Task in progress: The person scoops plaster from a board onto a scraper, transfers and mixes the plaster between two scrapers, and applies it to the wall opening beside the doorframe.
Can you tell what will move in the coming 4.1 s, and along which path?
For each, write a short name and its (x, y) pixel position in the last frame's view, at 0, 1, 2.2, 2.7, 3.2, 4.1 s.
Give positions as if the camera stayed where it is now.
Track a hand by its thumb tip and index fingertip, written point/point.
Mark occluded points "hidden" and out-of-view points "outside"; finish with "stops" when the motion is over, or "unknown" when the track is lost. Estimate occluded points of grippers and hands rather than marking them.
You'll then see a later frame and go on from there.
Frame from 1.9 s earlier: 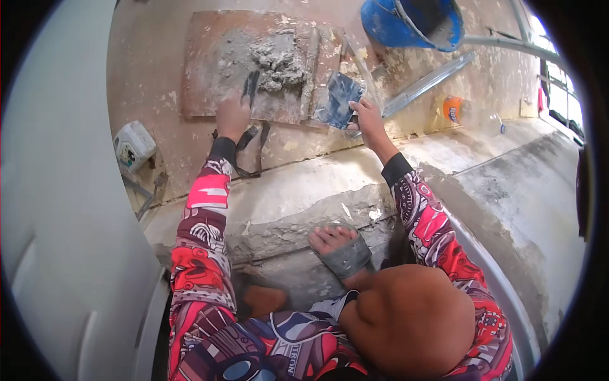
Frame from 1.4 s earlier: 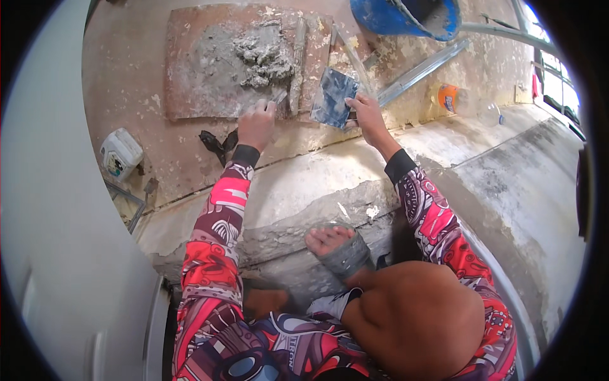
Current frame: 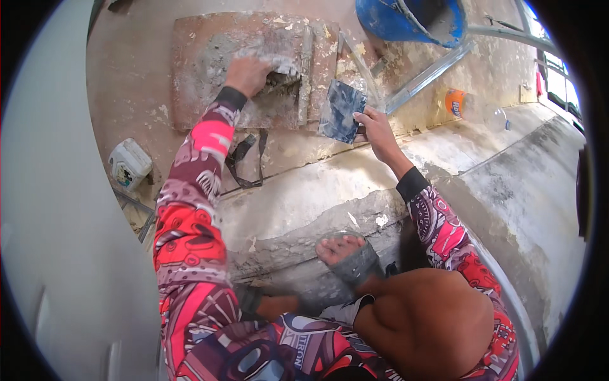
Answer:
wide blue metal scraper: (276, 63) (244, 76) (258, 67) (274, 95) (253, 100) (265, 63)
wide blue metal scraper: (343, 111) (328, 112) (341, 112) (340, 109) (340, 107) (348, 113)
left hand: (258, 69)/(277, 62) (238, 89)/(241, 83) (259, 87)/(257, 75) (269, 106)/(281, 89) (246, 112)/(253, 101) (262, 74)/(261, 62)
right hand: (356, 115)/(355, 122) (341, 114)/(337, 117) (353, 115)/(349, 117) (352, 112)/(354, 120) (352, 109)/(354, 118) (359, 117)/(357, 123)

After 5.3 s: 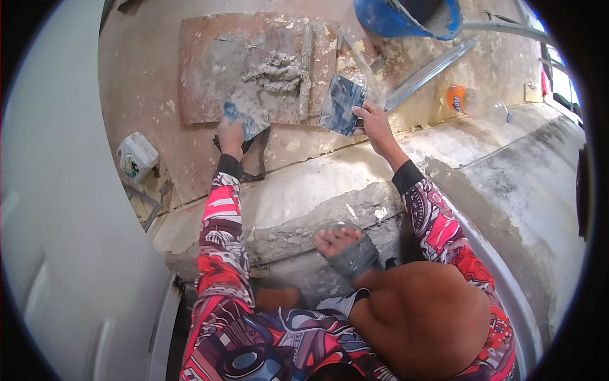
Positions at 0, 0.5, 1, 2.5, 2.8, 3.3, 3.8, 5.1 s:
wide blue metal scraper: (246, 114) (286, 62) (276, 76) (250, 64) (237, 104) (259, 85) (255, 73) (236, 50)
wide blue metal scraper: (343, 105) (345, 105) (347, 106) (352, 105) (345, 105) (351, 111) (352, 105) (318, 100)
lump of grey plaster: (276, 73) (293, 75) (280, 73) (274, 80) (268, 78) (268, 63) (261, 53) (273, 62)
left hand: (240, 117)/(237, 112) (277, 76)/(280, 68) (256, 86)/(264, 83) (242, 75)/(255, 70) (235, 109)/(231, 107) (256, 90)/(250, 84) (250, 84)/(259, 70) (232, 63)/(231, 61)
right hand: (355, 108)/(357, 115) (357, 108)/(361, 117) (356, 108)/(358, 117) (361, 106)/(362, 116) (355, 106)/(358, 114) (363, 113)/(366, 121) (364, 108)/(360, 111) (326, 102)/(326, 107)

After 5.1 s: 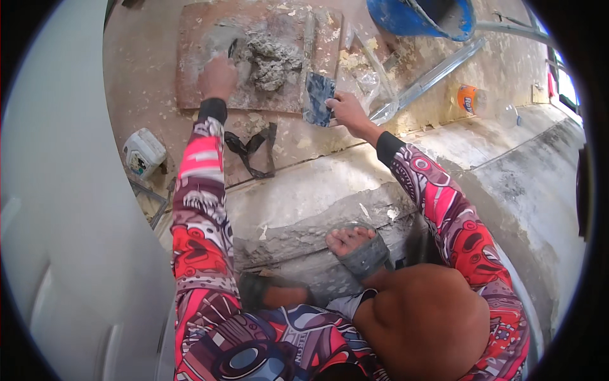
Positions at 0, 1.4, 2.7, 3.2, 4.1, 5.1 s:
wide blue metal scraper: (234, 50) (254, 53) (276, 48) (241, 51) (237, 61) (220, 35)
wide blue metal scraper: (319, 100) (308, 77) (301, 92) (303, 95) (342, 91) (326, 92)
lump of grey plaster: (272, 62) (276, 60) (281, 56) (257, 69) (254, 53) (244, 63)
left hand: (230, 63)/(229, 61) (264, 64)/(263, 59) (274, 50)/(276, 52) (242, 62)/(258, 51) (233, 61)/(235, 55) (217, 43)/(218, 41)
right hand: (327, 102)/(327, 107) (319, 77)/(318, 82) (316, 98)/(317, 99) (316, 99)/(319, 102) (353, 94)/(354, 99) (338, 93)/(338, 98)

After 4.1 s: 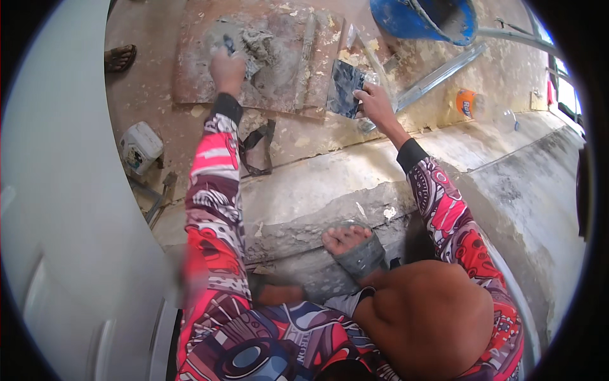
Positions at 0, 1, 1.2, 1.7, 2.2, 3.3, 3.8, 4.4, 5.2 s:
wide blue metal scraper: (239, 55) (222, 27) (259, 43) (230, 27) (242, 60) (238, 66) (196, 58) (221, 90) (221, 107)
wide blue metal scraper: (345, 90) (330, 90) (336, 92) (333, 95) (325, 93) (315, 93) (303, 101) stops
lump of grey plaster: (256, 47) (245, 56) (264, 54) (257, 65) (254, 75) (238, 62) (229, 76) stops
left hand: (235, 55)/(236, 49) (218, 35)/(219, 33) (258, 56)/(259, 55) (218, 33)/(215, 28) (232, 76)/(240, 67) (240, 83)/(239, 79) (190, 69)/(189, 68) (213, 104)/(217, 95) (216, 108)/(216, 103)
right hand: (357, 94)/(357, 98) (341, 93)/(342, 97) (346, 94)/(345, 98) (345, 98)/(349, 102) (337, 97)/(338, 101) (326, 96)/(325, 101) (314, 102)/(313, 108) (311, 104)/(313, 109) (314, 102)/(313, 104)

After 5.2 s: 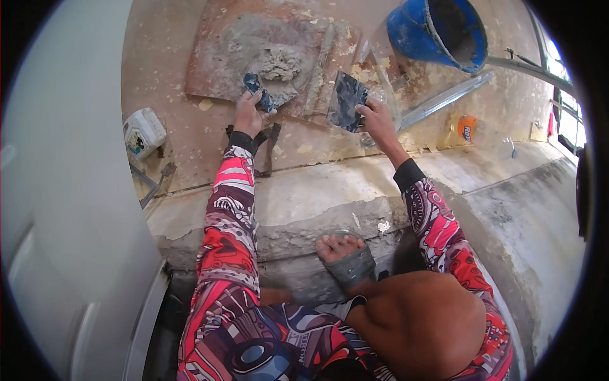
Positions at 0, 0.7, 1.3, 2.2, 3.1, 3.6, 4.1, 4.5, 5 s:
wide blue metal scraper: (264, 92) (269, 62) (283, 77) (267, 88) (278, 97) (256, 78) (262, 42) (300, 42) (281, 62)
wide blue metal scraper: (347, 102) (343, 97) (337, 99) (340, 88) (309, 96) (328, 85) (313, 73) (339, 59) (345, 55)
lump of grey plaster: (280, 66) (288, 66) (285, 67) (280, 70) (285, 87) (273, 70) (285, 32) (330, 32) (325, 44)
left hand: (259, 93)/(259, 87) (253, 76)/(254, 69) (273, 87)/(272, 85) (258, 88)/(263, 81) (272, 99)/(277, 96) (247, 83)/(252, 79) (239, 78)/(237, 60) (257, 95)/(273, 53) (248, 105)/(261, 64)
right hand: (358, 107)/(356, 108) (355, 102)/(352, 105) (344, 103)/(343, 103) (353, 91)/(352, 95) (322, 100)/(322, 97) (344, 87)/(339, 88) (338, 74)/(331, 68) (360, 68)/(353, 59) (369, 69)/(365, 63)

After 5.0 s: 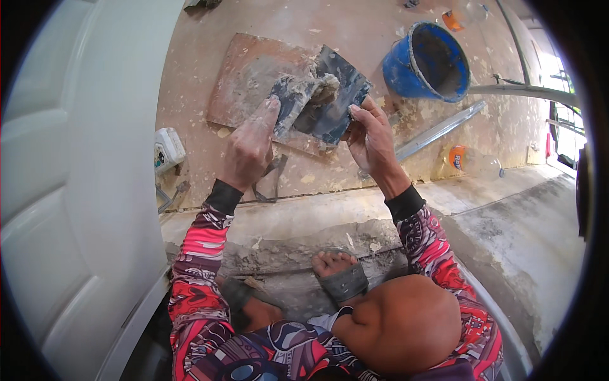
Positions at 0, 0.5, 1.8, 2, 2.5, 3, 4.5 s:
wide blue metal scraper: (289, 101) (246, 90) (251, 122) (264, 114) (272, 107) (256, 115) (229, 173)
wide blue metal scraper: (335, 96) (342, 98) (321, 114) (304, 108) (310, 126) (318, 119) (306, 97)
lump of grey plaster: (322, 89) (318, 98) (306, 117) (292, 109) (295, 133) (301, 118) (293, 93)
left hand: (264, 132)/(275, 101) (247, 114)/(242, 134) (224, 116)/(240, 107) (257, 112)/(279, 107) (267, 93)/(279, 94) (259, 114)/(264, 126) (218, 180)/(216, 168)
right hand: (353, 106)/(350, 101) (362, 108)/(354, 100) (346, 119)/(338, 113) (330, 115)/(321, 107) (336, 135)/(325, 123) (343, 127)/(336, 119) (334, 91)/(318, 83)

